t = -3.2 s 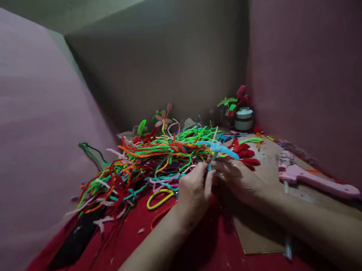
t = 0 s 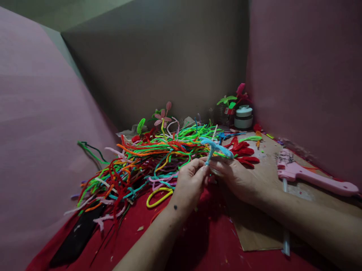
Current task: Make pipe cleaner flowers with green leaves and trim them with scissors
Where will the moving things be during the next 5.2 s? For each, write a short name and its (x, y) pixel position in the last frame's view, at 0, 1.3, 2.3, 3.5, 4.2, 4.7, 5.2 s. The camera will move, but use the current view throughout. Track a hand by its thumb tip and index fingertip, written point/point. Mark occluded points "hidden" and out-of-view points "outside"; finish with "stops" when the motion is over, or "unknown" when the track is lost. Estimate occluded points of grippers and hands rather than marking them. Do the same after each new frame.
left hand: (212, 166)/(209, 176) (210, 164)/(211, 169) (205, 171)/(212, 171) (212, 169)/(212, 170) (212, 164)/(213, 167) (209, 165)/(211, 169) (211, 171)/(213, 171)

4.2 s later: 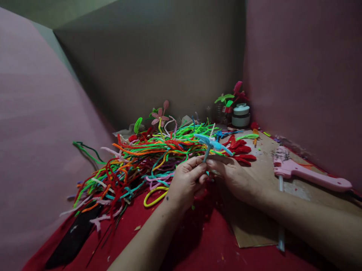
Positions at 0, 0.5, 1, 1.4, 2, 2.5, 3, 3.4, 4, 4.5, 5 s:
left hand: (208, 163)/(209, 165) (205, 163)/(208, 167) (207, 169)/(210, 169) (208, 165)/(208, 168) (208, 164)/(210, 164) (205, 170)/(209, 175) (209, 163)/(209, 168) (205, 171)/(210, 176) (210, 166)/(210, 173) (206, 167)/(207, 175) (206, 171)/(209, 174)
right hand: (207, 161)/(198, 159) (208, 161)/(199, 156) (207, 163)/(203, 158) (209, 160)/(203, 157) (210, 160)/(201, 160) (209, 159)/(201, 159) (209, 159)/(201, 159) (207, 162)/(199, 160) (207, 161)/(198, 160) (208, 164)/(199, 158) (209, 162)/(206, 156)

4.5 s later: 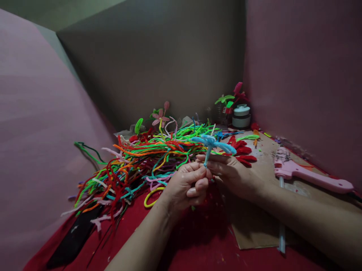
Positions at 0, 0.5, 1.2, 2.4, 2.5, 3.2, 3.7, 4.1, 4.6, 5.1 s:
left hand: (206, 168)/(207, 176) (206, 172)/(209, 175) (205, 164)/(207, 169) (202, 160)/(207, 167) (203, 160)/(206, 167) (206, 166)/(205, 169) (206, 167)/(207, 169) (206, 172)/(208, 173) (207, 166)/(209, 174) (207, 165)/(210, 172)
right hand: (208, 165)/(199, 159) (209, 163)/(206, 157) (209, 163)/(200, 157) (212, 159)/(204, 160) (213, 159)/(205, 158) (208, 160)/(198, 157) (207, 164)/(200, 158) (209, 162)/(203, 158) (206, 162)/(198, 160) unknown

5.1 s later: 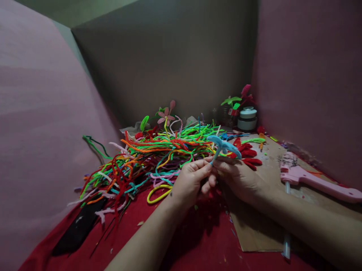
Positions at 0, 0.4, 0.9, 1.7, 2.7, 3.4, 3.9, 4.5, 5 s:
light blue pipe cleaner flower: (221, 146) (221, 149) (218, 147) (221, 148) (221, 146) (211, 156) (205, 156) stops
yellow spool: hidden hidden hidden hidden (224, 164) (219, 174) (220, 178) (219, 182) (219, 182)
left hand: (214, 164)/(216, 172) (209, 170)/(214, 172) (212, 164)/(214, 167) (212, 168)/(215, 171) (215, 164)/(214, 171) (216, 168)/(214, 179) (211, 165)/(213, 173) (214, 166)/(213, 169) (216, 166)/(213, 167)

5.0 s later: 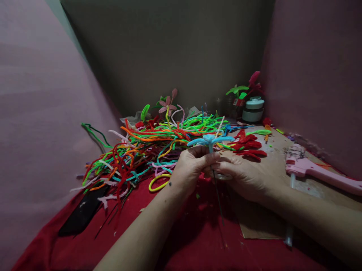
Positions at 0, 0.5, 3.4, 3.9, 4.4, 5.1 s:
light blue pipe cleaner flower: (210, 142) (207, 143) (210, 152) (218, 135) (237, 147) (223, 150)
yellow spool: (223, 172) (222, 170) hidden hidden hidden (246, 178)
left hand: (220, 155)/(217, 156) (220, 154)/(216, 161) (218, 165)/(215, 179) (212, 154)/(213, 153) (208, 163)/(206, 169) (188, 139)/(191, 133)
right hand: (212, 167)/(210, 164) (212, 168)/(212, 176) unknown

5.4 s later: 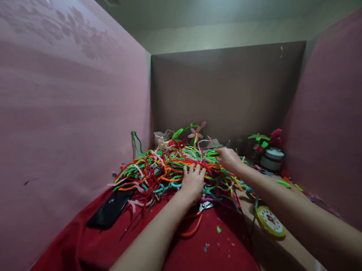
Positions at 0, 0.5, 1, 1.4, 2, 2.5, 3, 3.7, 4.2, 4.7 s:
single green pipe cleaner: (212, 153) (228, 112) hidden hidden hidden hidden hidden hidden hidden hidden
twisted green pipe cleaner leaf: hidden hidden hidden hidden hidden hidden hidden (191, 168) (182, 154) (211, 177)
left hand: (205, 182)/(206, 169) (204, 182)/(205, 171) (191, 167)/(194, 161) (186, 166)/(191, 161) (194, 167)/(199, 159) (201, 175)/(206, 161) (204, 170)/(204, 164) (202, 168)/(203, 172) (186, 155)/(184, 157) (211, 170)/(211, 174)
right hand: (217, 157)/(214, 157) (226, 134)/(223, 135) (215, 166)/(220, 167) (202, 168)/(200, 167) (201, 154)/(204, 158) (202, 157)/(207, 158) (204, 159)/(208, 162) (206, 170)/(204, 170) (207, 167)/(206, 168) (215, 171)/(210, 171)

